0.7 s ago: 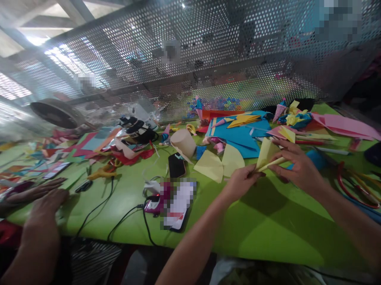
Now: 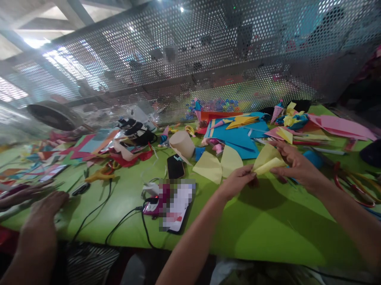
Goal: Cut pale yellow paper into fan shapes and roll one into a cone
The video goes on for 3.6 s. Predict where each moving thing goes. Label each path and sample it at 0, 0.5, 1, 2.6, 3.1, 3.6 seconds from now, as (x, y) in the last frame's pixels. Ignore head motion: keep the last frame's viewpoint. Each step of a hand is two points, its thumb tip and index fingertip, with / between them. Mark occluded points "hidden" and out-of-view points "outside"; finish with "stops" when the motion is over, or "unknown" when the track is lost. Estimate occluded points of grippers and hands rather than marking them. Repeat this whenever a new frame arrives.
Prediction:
pale yellow fan-shaped paper: (268, 161) (267, 167) (269, 165) (270, 172) (274, 163) (274, 163)
left hand: (259, 174)/(260, 178) (254, 172)/(254, 171) (263, 178)/(261, 161) (262, 181)/(258, 165) (252, 168)/(250, 164) (249, 168)/(250, 165)
right hand: (270, 168)/(268, 142) (269, 173)/(265, 161) (269, 168)/(269, 163) (279, 167)/(273, 165) (281, 161)/(280, 156) (279, 162)/(277, 156)

